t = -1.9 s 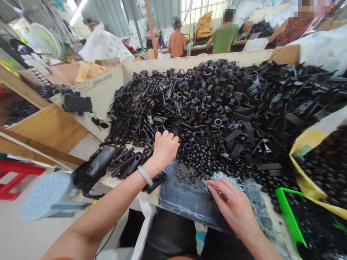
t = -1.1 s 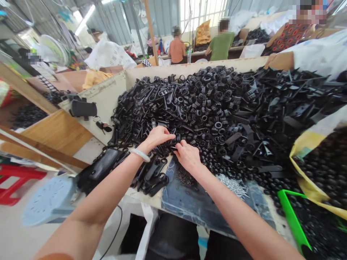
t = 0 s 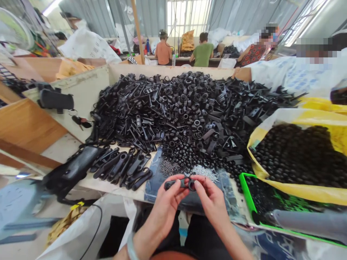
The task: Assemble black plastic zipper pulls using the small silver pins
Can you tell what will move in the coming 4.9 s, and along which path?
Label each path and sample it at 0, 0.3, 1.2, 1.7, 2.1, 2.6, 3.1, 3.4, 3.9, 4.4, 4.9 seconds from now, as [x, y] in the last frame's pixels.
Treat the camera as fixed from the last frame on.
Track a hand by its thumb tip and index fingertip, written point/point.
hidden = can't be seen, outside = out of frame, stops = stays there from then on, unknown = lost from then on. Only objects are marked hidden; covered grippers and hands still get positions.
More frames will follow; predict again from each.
black plastic pull with ring end (first): [176, 184] [192, 197] [195, 207] [194, 208] [191, 213] [194, 227] [180, 212] [176, 210] [175, 209] [160, 195] [170, 183]
small black plastic ring: [192, 185] [202, 193] [201, 209] hidden hidden hidden hidden hidden hidden hidden hidden
left hand: [180, 179]/[180, 177] [187, 196]/[192, 188] [199, 206]/[200, 209] [200, 217]/[208, 211] [203, 220]/[207, 210] [200, 231]/[208, 233] [182, 220]/[184, 202] [186, 220]/[183, 214] [185, 214]/[182, 211] [168, 197]/[166, 200] [167, 186]/[168, 189]
right hand: [196, 180]/[191, 179] [206, 191]/[198, 186] [207, 207]/[201, 205] [205, 206]/[199, 203] [203, 208]/[197, 205] [202, 219]/[201, 200] [185, 207]/[181, 196] [185, 205]/[177, 198] [181, 205]/[176, 197] [185, 195]/[182, 188] [180, 178]/[179, 183]

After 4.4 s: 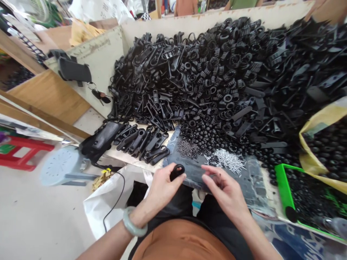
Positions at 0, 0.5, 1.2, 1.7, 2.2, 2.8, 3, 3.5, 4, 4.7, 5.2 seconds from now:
black plastic pull with ring end (first): [177, 172] [187, 162] [187, 170] [189, 175] [196, 175] [198, 176] [198, 175] [204, 186] [205, 184] [205, 180] [202, 178]
small silver pin: hidden hidden hidden [203, 178] [208, 181] [211, 182] [210, 182] [214, 184] hidden hidden [210, 184]
left hand: [186, 175]/[183, 177] [184, 165]/[185, 167] [203, 172]/[197, 176] [206, 176]/[199, 180] [211, 180]/[197, 185] [215, 180]/[203, 185] [214, 179]/[204, 185] [217, 194]/[215, 188] [209, 201]/[210, 191] [211, 184]/[210, 187] [209, 181]/[209, 182]
right hand: [205, 176]/[201, 169] [199, 158]/[197, 163] [207, 174]/[203, 176] [206, 178]/[204, 180] [212, 185]/[210, 182] [214, 185]/[211, 184] [214, 186]/[212, 180] [220, 184]/[219, 182] [211, 187]/[210, 186] [215, 188]/[207, 185] [219, 190]/[208, 177]

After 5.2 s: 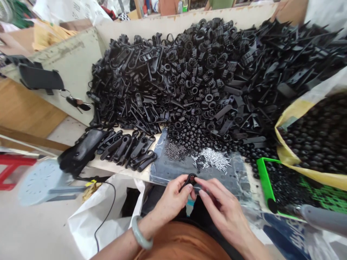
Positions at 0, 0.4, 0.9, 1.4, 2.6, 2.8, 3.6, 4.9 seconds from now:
black plastic pull with ring end (first): [189, 181] [189, 181] [189, 181] [189, 182] [187, 180] [185, 180] [178, 175] [178, 180]
left hand: [195, 184]/[197, 184] [194, 183]/[195, 183] [194, 184]/[195, 183] [193, 184]/[194, 185] [192, 181]/[192, 180] [191, 181]/[191, 181] [186, 177]/[181, 176] [183, 174]/[181, 171]
right hand: [204, 192]/[194, 180] [209, 197]/[195, 184] [210, 197]/[196, 184] [210, 196]/[195, 185] [204, 195]/[190, 184] [204, 195]/[190, 184] [223, 198]/[209, 185] [234, 135]/[235, 136]

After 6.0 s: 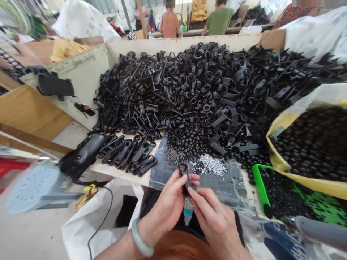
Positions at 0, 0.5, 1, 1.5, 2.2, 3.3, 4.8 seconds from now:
black plastic pull with ring end (first): [184, 178] [190, 181] [190, 189] [197, 182] [188, 173] [137, 151] hidden
left hand: [189, 175]/[190, 173] [196, 186]/[200, 184] [195, 197]/[199, 190] [191, 189]/[196, 191] [183, 182]/[187, 181] [141, 153]/[143, 149] [181, 171]/[181, 176]
right hand: [198, 197]/[187, 189] [194, 191]/[193, 178] [187, 191]/[185, 185] [197, 179]/[198, 177] [183, 174]/[181, 174] [169, 167]/[167, 170] [187, 173]/[186, 174]

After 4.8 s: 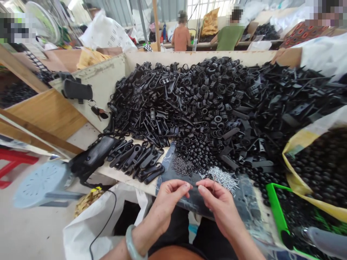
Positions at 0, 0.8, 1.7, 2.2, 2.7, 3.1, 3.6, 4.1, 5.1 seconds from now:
black plastic pull with ring end (second): hidden hidden hidden hidden [171, 128] [193, 174] [198, 198] [187, 187] [189, 187]
left hand: [192, 184]/[191, 188] [191, 194]/[191, 200] [196, 191]/[193, 193] [176, 158]/[179, 160] [174, 129]/[175, 128] [188, 171]/[181, 166] [196, 198]/[193, 191] [182, 193]/[186, 185] [215, 153]/[215, 152]
right hand: [198, 186]/[196, 187] [195, 194]/[192, 199] [199, 196]/[196, 191] [201, 198]/[200, 196] [199, 198]/[196, 197] [214, 190]/[211, 188] [215, 189]/[212, 186] [219, 194]/[217, 194] [223, 193]/[220, 192]

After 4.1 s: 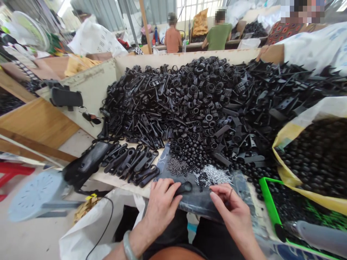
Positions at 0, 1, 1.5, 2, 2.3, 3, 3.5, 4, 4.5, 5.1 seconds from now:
black plastic pull with ring end (second): [182, 188] [183, 187] [182, 188] [186, 188] [184, 189] [186, 189] [186, 189] [183, 191] [184, 192] [187, 209]
left hand: [178, 194]/[181, 186] [208, 151]/[207, 150] [179, 191]/[182, 189] [188, 191]/[190, 190] [187, 188]/[189, 187] [188, 189]/[189, 182] [183, 193]/[182, 184] [180, 195]/[180, 192] [180, 197]/[185, 192] [195, 216]/[195, 204]
right hand: [212, 192]/[211, 192] [216, 191]/[213, 190] [214, 192]/[212, 191] [213, 192]/[211, 191] [213, 192]/[212, 191] [209, 194]/[207, 193] [194, 180]/[192, 179] [190, 190]/[186, 182] [192, 196]/[188, 186] [199, 211]/[193, 200]

